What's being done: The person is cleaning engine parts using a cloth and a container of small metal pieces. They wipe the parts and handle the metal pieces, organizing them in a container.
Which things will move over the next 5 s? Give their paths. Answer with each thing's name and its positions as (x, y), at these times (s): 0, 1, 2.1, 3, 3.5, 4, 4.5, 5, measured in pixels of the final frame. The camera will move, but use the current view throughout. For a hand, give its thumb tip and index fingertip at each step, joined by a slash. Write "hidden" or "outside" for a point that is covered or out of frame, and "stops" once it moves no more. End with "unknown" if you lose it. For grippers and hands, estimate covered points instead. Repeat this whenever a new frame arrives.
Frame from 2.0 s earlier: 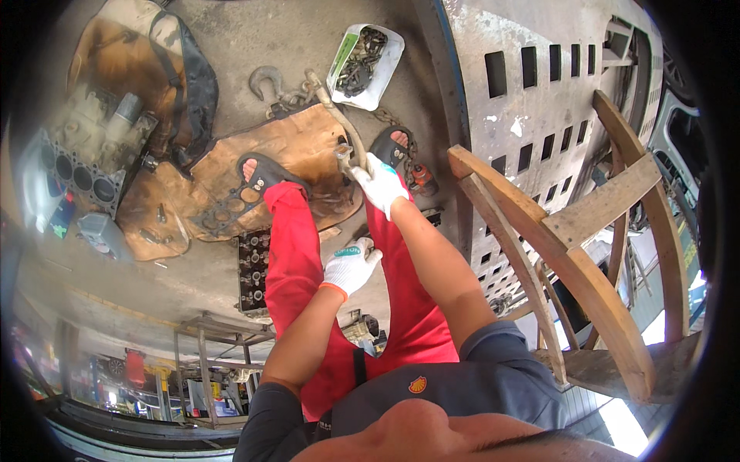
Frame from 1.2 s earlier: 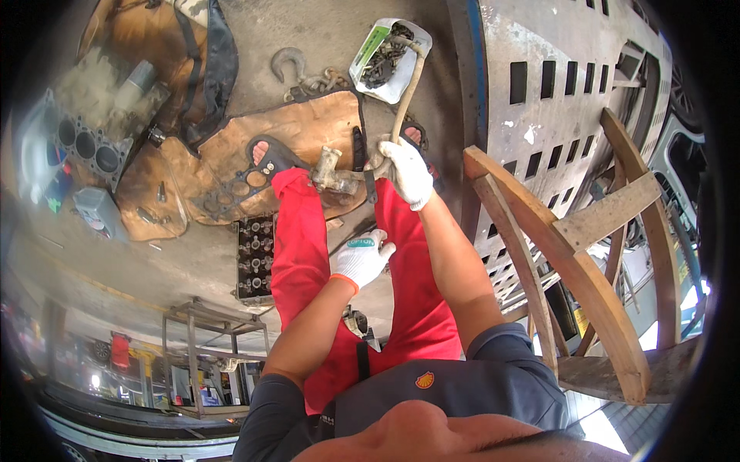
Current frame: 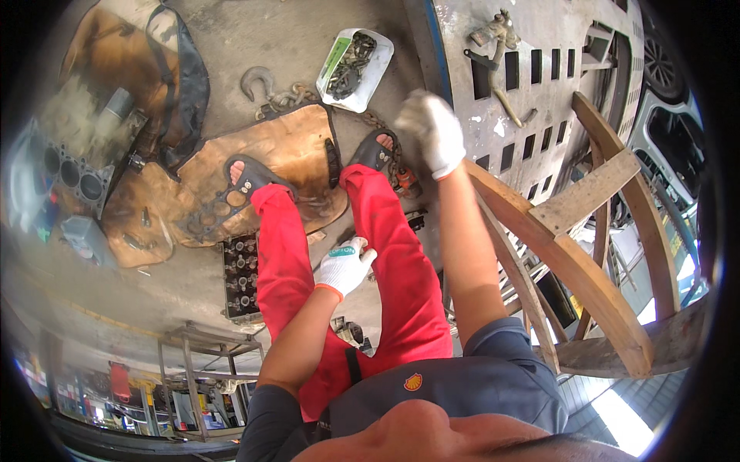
white plastic tub of bolts: (355, 69) (353, 92) hidden outside hidden outside outside outside
left hand: (373, 252)/(361, 242) (343, 223)/(329, 211) unknown
right hand: (426, 103)/(416, 96) (368, 136)/(366, 132) unknown

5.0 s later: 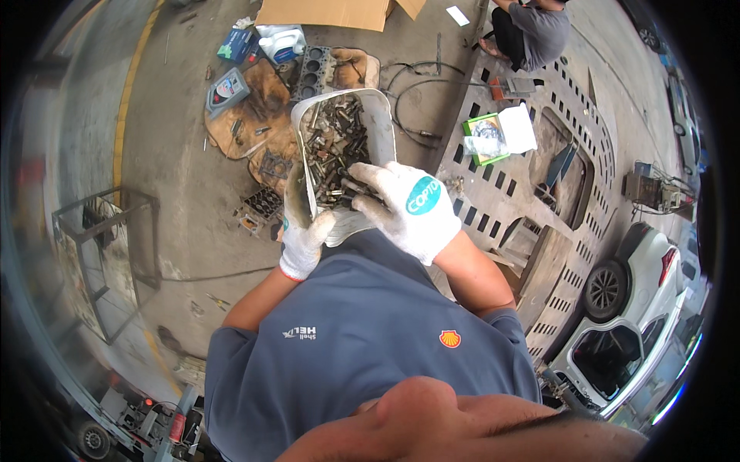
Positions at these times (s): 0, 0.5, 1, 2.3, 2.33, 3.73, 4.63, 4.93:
white plastic tub of bolts: (341, 158) (340, 156) (361, 149) (346, 165) (347, 166) (348, 172) (349, 171) (347, 165)
handful of metal bolts: (358, 188) hidden hidden (383, 187) (384, 188) hidden hidden hidden
left hand: (330, 216)/(300, 164) (329, 214)/(300, 164) (348, 213)/(314, 164) (327, 212)/(307, 172) stops
right hand: (365, 202)/(360, 171) (363, 202)/(351, 187) (347, 190)/(345, 185) (393, 197)/(397, 183) (396, 197)/(400, 183) (339, 180)/(333, 172) (334, 174)/(332, 166) (334, 189)/(332, 177)

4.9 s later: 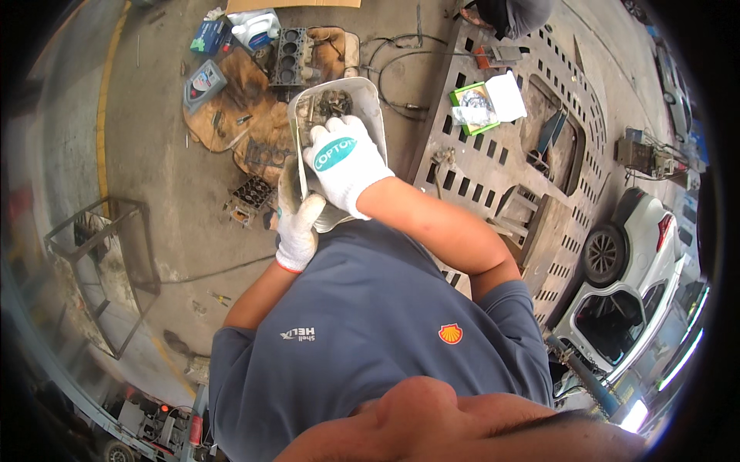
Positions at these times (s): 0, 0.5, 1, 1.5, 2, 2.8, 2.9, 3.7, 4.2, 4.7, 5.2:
white plastic tub of bolts: (335, 146) (341, 146) (341, 141) (346, 142) (348, 143) (342, 139) (346, 137) (352, 136) (355, 139) (354, 138) (361, 144)
handful of metal bolts: hidden hidden hidden hidden hidden (377, 133) (424, 134) (451, 144) (437, 140) (438, 142) hidden
left hand: (316, 198)/(295, 158) (317, 189)/(301, 155) (319, 185)/(304, 153) (323, 181)/(308, 152) (326, 181)/(311, 152) (319, 181)/(304, 146) (320, 182)/(304, 145) (324, 182)/(307, 139) (325, 183)/(310, 138) (324, 183)/(312, 139) (329, 186)/(314, 142)
right hand: (323, 172)/(320, 160) (327, 171)/(322, 157) (329, 175)/(325, 157) (332, 165)/(330, 156) (330, 168)/(329, 159) (386, 139)/(390, 128) (426, 133)/(418, 125) (466, 154)/(450, 124) (493, 133)/(434, 102) (486, 136)/(435, 108) (465, 154)/(433, 150)

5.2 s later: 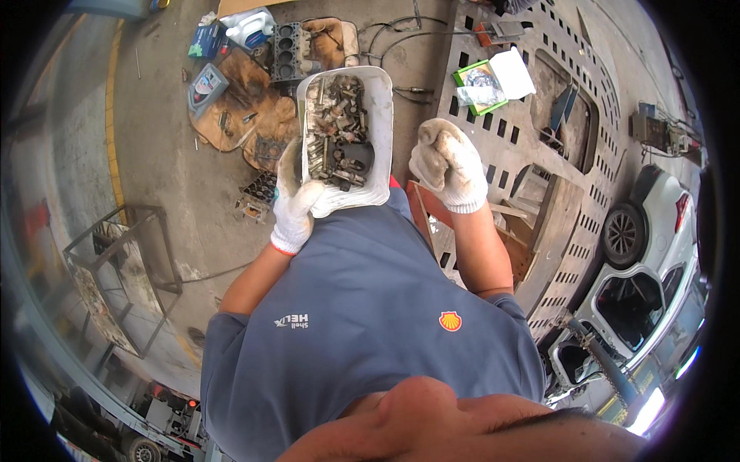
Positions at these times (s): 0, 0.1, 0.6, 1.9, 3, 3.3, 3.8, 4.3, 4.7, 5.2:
white plastic tub of bolts: (346, 139) (346, 139) (349, 130) (365, 143) (409, 123) (429, 140) (434, 141) (448, 116) stops
handful of metal bolts: hidden hidden hidden hidden (474, 163) (472, 175) (446, 187) (431, 194) (427, 164) (401, 139)
left hand: (315, 183)/(301, 141) (316, 181)/(301, 141) (320, 179)/(303, 139) (330, 173)/(317, 134) (377, 134)/(375, 112) (406, 144)/(407, 127) (420, 147)/(416, 135) (437, 118)/(434, 111) (424, 141)/(430, 144) (396, 120)/(415, 124)
right hand: (447, 141)/(414, 140) (419, 148)/(389, 148) (354, 184)/(345, 177) (346, 109)/(345, 105) (481, 172)/(481, 147) (490, 179)/(483, 172) (455, 188)/(450, 182) (441, 193)/(434, 187) (445, 165)/(432, 154) (419, 144)/(406, 131)

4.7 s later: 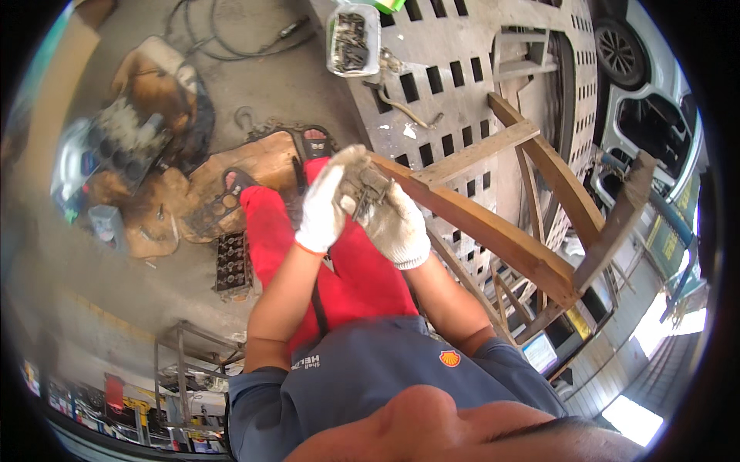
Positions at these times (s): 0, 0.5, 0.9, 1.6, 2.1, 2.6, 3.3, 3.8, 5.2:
handful of metal bolts: (367, 196) (290, 307) (266, 406) (285, 392) (249, 412) (239, 423) (247, 427) (309, 417) (279, 425)
left hand: (336, 163)/(350, 144) (253, 281)/(286, 259) (222, 388)/(236, 386) (264, 377)/(261, 379) (237, 404)/(230, 408) (241, 422)/(230, 412) (256, 433)/(246, 428) (317, 416)/(309, 416) (282, 424)/(279, 423)
right hand: (396, 185)/(364, 170) (323, 335)/(286, 283) (284, 415)/(260, 422) (295, 404)/(282, 402) (257, 419)/(246, 417) (234, 429)/(226, 428) (244, 424)/(237, 422) (300, 424)/(300, 418) (278, 429)/(276, 424)

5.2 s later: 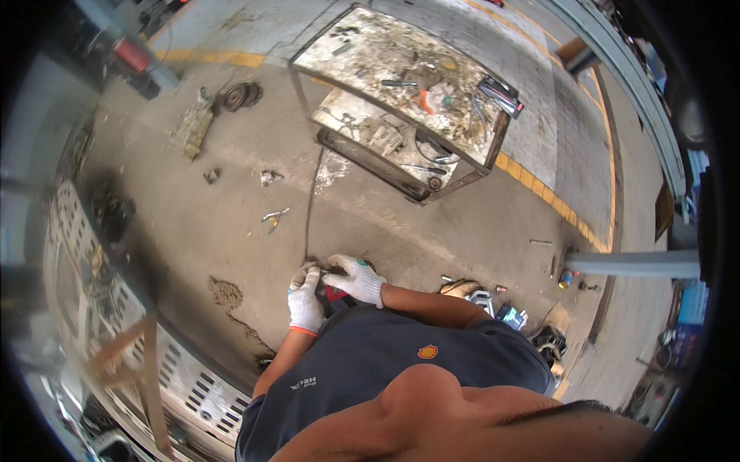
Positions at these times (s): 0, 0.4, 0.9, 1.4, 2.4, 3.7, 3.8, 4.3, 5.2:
handful of metal bolts: (320, 275) (363, 207) (382, 199) (495, 235) (601, 260) (608, 294) (605, 291) (577, 290) (585, 295)
left hand: (314, 269)/(317, 267) (358, 194)/(368, 198) (398, 182)/(405, 184) (501, 221)/(504, 226) (610, 256)/(607, 267) (611, 299)/(605, 304) (605, 296)/(601, 300) (577, 297)/(572, 300) (587, 298)/(581, 299)
right hand: (326, 279)/(326, 268) (369, 207)/(367, 201) (449, 210)/(437, 202) (522, 258)/(518, 246) (598, 265)/(591, 261) (605, 305)/(600, 308) (599, 304)/(594, 306) (578, 291)/(572, 292) (589, 292)/(584, 291)

